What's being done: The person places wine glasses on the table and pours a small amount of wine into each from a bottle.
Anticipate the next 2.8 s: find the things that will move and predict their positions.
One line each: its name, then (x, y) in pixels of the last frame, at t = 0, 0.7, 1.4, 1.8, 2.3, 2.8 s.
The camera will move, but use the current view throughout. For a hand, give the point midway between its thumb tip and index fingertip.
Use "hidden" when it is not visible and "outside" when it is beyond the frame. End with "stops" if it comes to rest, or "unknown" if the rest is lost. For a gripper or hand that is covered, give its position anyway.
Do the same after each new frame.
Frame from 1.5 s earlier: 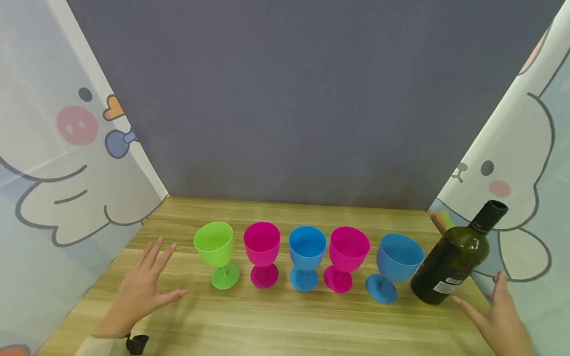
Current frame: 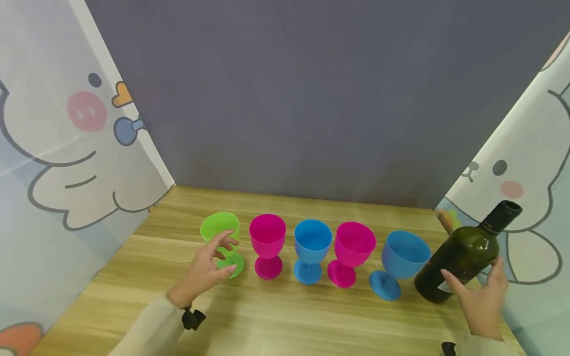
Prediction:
left hand: (234, 253) (300, 244) (345, 235) (373, 244) (394, 246) (410, 251)
right hand: (484, 267) (487, 248) (486, 254) (487, 254) (482, 252) (491, 252)

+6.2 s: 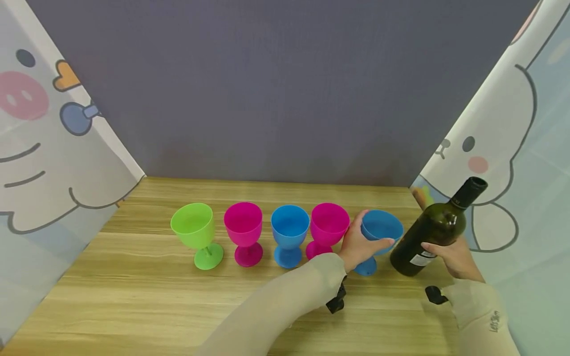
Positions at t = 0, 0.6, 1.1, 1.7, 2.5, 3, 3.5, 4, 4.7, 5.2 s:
dark green wine bottle: hidden (433, 232) (429, 231) (431, 230) (468, 227) (476, 232) (478, 240) stops

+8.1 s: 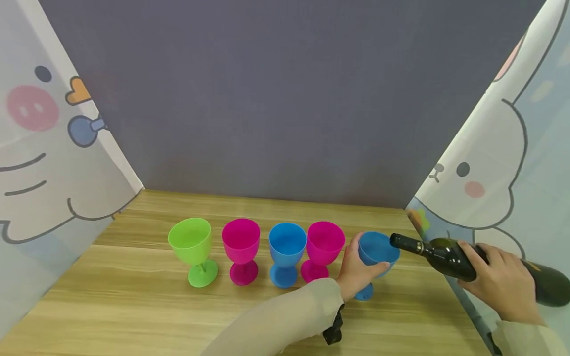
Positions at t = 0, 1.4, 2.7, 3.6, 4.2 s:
dark green wine bottle: hidden (482, 264) (480, 263) (476, 258) (471, 255)

